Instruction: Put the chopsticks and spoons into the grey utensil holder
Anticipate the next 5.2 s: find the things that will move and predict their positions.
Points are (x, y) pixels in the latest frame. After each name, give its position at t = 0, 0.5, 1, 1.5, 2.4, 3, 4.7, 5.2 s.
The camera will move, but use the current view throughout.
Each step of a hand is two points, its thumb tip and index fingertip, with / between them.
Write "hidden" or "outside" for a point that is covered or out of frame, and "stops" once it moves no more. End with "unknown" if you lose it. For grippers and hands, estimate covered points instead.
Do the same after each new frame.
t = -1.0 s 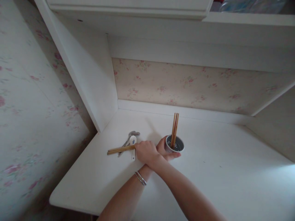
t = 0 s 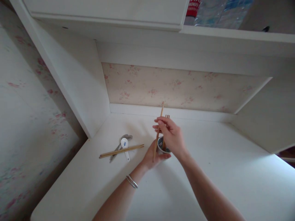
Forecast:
wooden chopstick: (158, 132) (176, 131) (169, 134) hidden hidden hidden hidden hidden
wooden chopstick: (122, 150) (122, 150) (122, 150) (122, 150) (125, 148) (162, 119) hidden hidden
right hand: (160, 122)/(157, 120) (177, 127)/(176, 123) (171, 133)/(166, 131) (166, 154)/(170, 139) (167, 155)/(172, 140) (166, 155)/(172, 140) (131, 157)/(131, 153) (134, 149)/(133, 149)

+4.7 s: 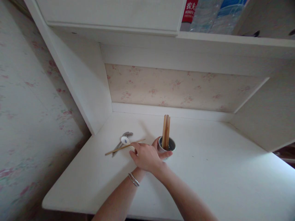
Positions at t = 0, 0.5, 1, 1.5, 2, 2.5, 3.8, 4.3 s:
wooden chopstick: (125, 147) (124, 145) (146, 130) (177, 127) (171, 131) (171, 132) hidden hidden
white ceramic spoon: (125, 141) (125, 141) (125, 141) (125, 141) (125, 141) (125, 141) (128, 142) (137, 134)
right hand: (132, 151)/(132, 147) (135, 145)/(134, 144) (152, 120)/(148, 119) (178, 121)/(182, 113) (172, 131)/(171, 126) (170, 133)/(168, 129) (169, 149)/(170, 138) (169, 149)/(170, 139)

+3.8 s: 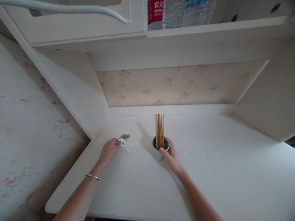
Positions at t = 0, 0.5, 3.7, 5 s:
white ceramic spoon: (124, 144) (130, 136) (160, 145) (160, 145)
metal spoon: hidden hidden (130, 134) (171, 141)
left hand: (121, 141)/(119, 143) (127, 130)/(127, 133) (161, 157)/(159, 146) (164, 159)/(159, 140)
right hand: (161, 148)/(163, 137) (160, 149)/(163, 137) (131, 130)/(132, 134) (166, 141)/(165, 138)

